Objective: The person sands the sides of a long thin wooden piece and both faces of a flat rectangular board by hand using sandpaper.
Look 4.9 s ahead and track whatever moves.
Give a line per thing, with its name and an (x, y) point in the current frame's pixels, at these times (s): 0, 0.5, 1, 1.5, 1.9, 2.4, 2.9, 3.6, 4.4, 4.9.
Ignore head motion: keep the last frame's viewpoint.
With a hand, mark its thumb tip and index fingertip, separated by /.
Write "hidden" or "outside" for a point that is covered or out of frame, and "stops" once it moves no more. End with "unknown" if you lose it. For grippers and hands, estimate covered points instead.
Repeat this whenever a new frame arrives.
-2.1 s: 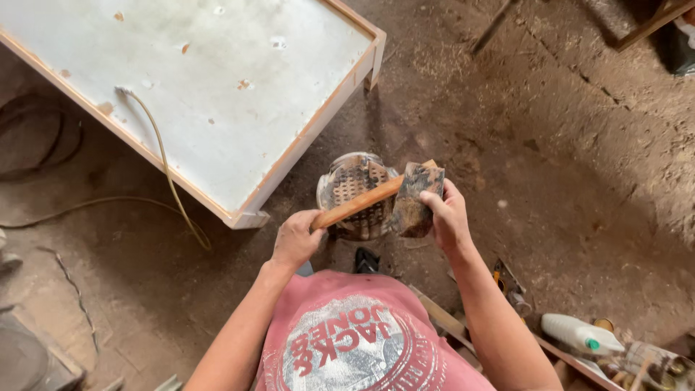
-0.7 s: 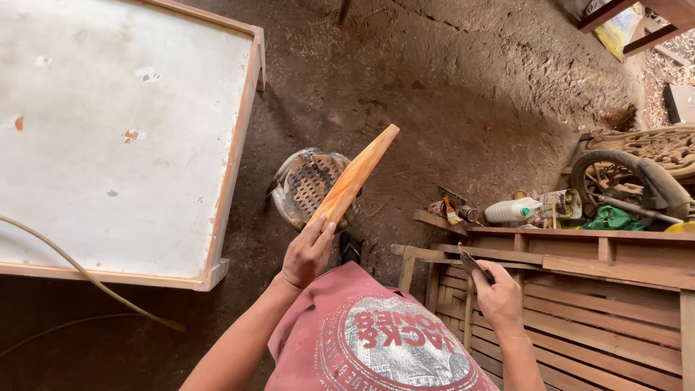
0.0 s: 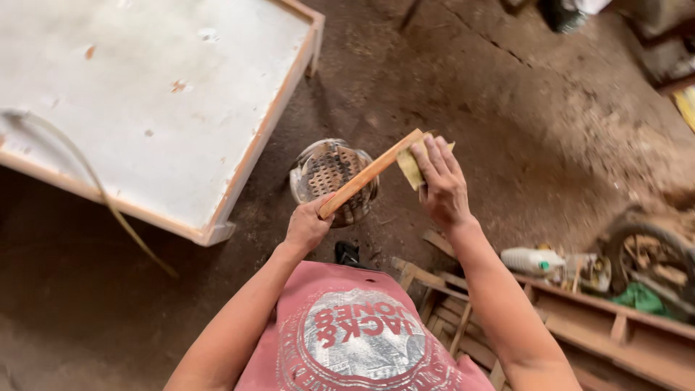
rectangular orange wooden board: (369, 174) (375, 196) (375, 198) (390, 172) (398, 157) (391, 154) (373, 183) (367, 180) (374, 162) (395, 128)
folded sandpaper sheet: (414, 165) (394, 186) (409, 170) (427, 176) (437, 168) (445, 172) (399, 210) (390, 199) (414, 123) (374, 172)
left hand: (331, 214)/(334, 192) (339, 238)/(345, 214) (345, 231)/(350, 208) (380, 200)/(380, 183) (384, 201)/(399, 173) (365, 193)/(367, 168) (389, 228)/(375, 220) (347, 219)/(347, 198) (358, 207)/(349, 182) (369, 188)/(364, 163)
right hand: (427, 176)/(412, 150) (401, 193)/(384, 184) (415, 179)/(403, 170) (442, 171)/(429, 170) (445, 175)/(432, 170) (441, 180)/(439, 157) (424, 231)/(394, 218) (383, 228)/(362, 201) (397, 158)/(388, 135) (389, 176)/(380, 159)

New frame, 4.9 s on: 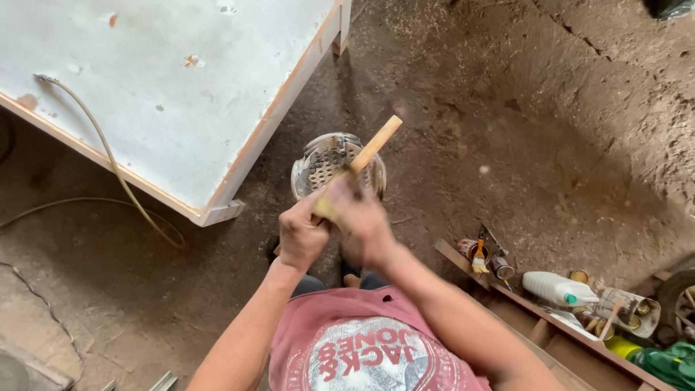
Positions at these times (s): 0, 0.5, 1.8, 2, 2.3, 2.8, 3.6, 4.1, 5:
rectangular orange wooden board: (366, 154) (365, 174) (368, 178) (391, 162) (396, 162) (358, 186) (355, 195) (383, 157) (381, 161)
folded sandpaper sheet: (335, 198) (411, 136) (399, 148) (365, 182) (373, 181) (388, 166) (385, 179) (366, 186) (354, 188)
left hand: (329, 212)/(326, 186) (337, 211)/(337, 186) (336, 209)/(342, 186) (337, 204)/(348, 180) (338, 203)/(349, 178) (340, 203)/(346, 182) (337, 213)/(353, 184) (348, 202)/(349, 195) (334, 214)/(338, 201)
right hand: (352, 203)/(341, 185) (383, 168)/(380, 159) (393, 179)/(388, 158) (371, 210)/(370, 185) (377, 204)/(373, 182) (392, 196)/(386, 176) (366, 212)/(360, 184) (352, 222)/(346, 198) (367, 195)/(357, 175)

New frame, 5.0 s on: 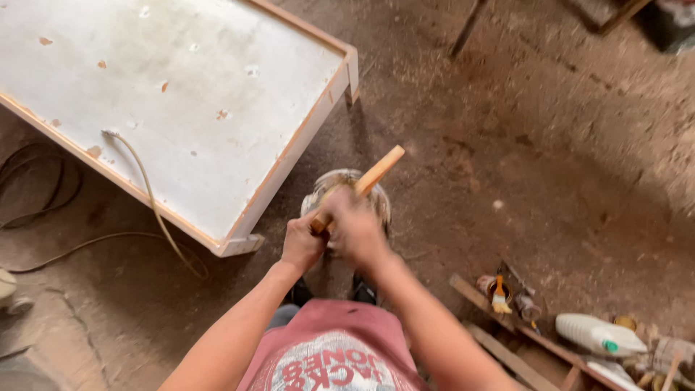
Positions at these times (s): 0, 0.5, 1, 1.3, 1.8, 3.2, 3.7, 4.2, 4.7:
rectangular orange wooden board: (369, 179) (351, 202) (363, 196) (331, 216) (360, 199) (371, 226) (380, 208) (380, 210) (352, 226)
folded sandpaper sheet: (337, 197) (389, 164) (340, 202) (357, 189) (333, 205) (327, 238) (351, 212) (352, 202) (398, 203)
left hand: (328, 227)/(332, 215) (322, 235)/(327, 210) (316, 238)/(322, 213) (316, 235)/(322, 210) (322, 236)/(323, 218) (304, 240)/(327, 223) (321, 229)/(339, 210) (325, 237)/(343, 218) (319, 238)/(337, 222)
right hand: (349, 203)/(339, 185) (373, 185)/(366, 169) (345, 219)/(338, 208) (349, 207)/(344, 192) (351, 221)/(343, 208) (338, 247)/(326, 226) (348, 237)/(345, 215) (358, 226)/(351, 204) (384, 229)/(370, 212)

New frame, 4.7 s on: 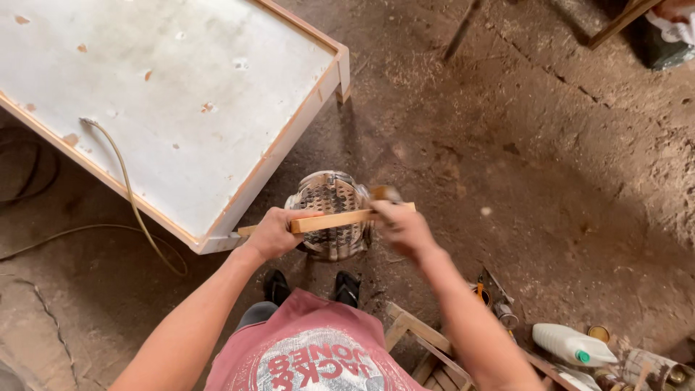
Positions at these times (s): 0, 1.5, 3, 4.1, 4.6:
rectangular orange wooden board: (337, 219) (353, 184) (298, 225) (315, 208) (316, 203)
folded sandpaper sheet: (383, 198) (336, 201) (313, 222) (326, 184) (328, 225)
left hand: (303, 232)/(321, 216) (327, 256)/(323, 217) (316, 252)/(281, 206) (318, 265)/(287, 216) (288, 235)/(278, 227)
right hand: (369, 223)/(354, 205) (330, 213)/(326, 215) (323, 224)/(310, 197) (339, 202)/(330, 175) (341, 205)/(330, 193)

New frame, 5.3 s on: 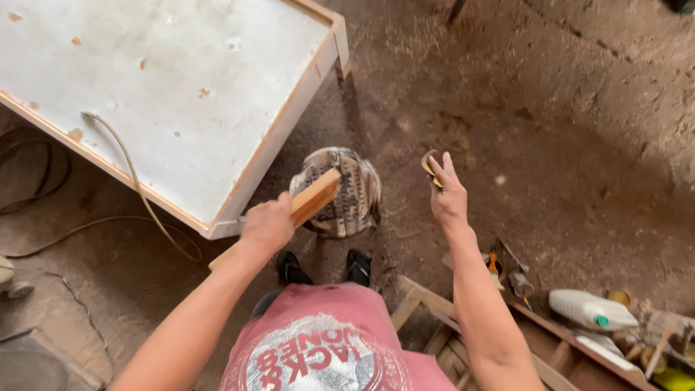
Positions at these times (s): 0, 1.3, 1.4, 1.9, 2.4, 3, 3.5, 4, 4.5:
rectangular orange wooden board: (306, 202) (315, 204) (327, 199) (364, 197) (359, 204) stops
folded sandpaper sheet: (432, 168) (439, 164) (451, 186) (416, 195) (407, 191) (356, 224) (369, 240) (388, 254) (370, 219)
left hand: (284, 216)/(280, 208) (260, 226)/(256, 216) (262, 223)/(260, 214) (294, 210)/(280, 204) (334, 183)/(321, 177) stops
right hand: (429, 183)/(427, 158) (425, 169)/(425, 163) (437, 187)/(443, 180) (399, 200)/(410, 188) (394, 199)/(404, 186) (350, 234)/(368, 214) (366, 240)/(388, 229) (386, 242)/(396, 240) (365, 227)/(381, 212)

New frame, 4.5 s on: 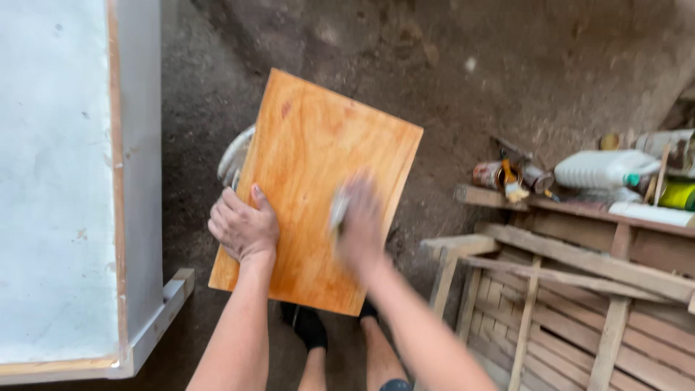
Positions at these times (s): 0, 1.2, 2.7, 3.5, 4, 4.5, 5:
rectangular orange wooden board: (315, 192) (319, 199) (299, 216) (303, 208) (298, 211) (298, 211) (300, 222)
folded sandpaper sheet: (341, 209) (263, 210) (310, 115) (266, 300) (284, 283) (278, 295) (296, 269)
left hand: (256, 184)/(231, 187) (191, 247)/(216, 236) (230, 180)/(195, 184) (232, 174)/(199, 176) (229, 181)/(198, 187) (228, 185)/(196, 189) (228, 188)/(195, 191)
right hand: (339, 223)/(350, 190) (270, 198)/(239, 186) (308, 151)/(312, 116) (272, 285)/(267, 262) (281, 275)/(298, 248) (281, 288)/(299, 259) (290, 262)/(306, 230)

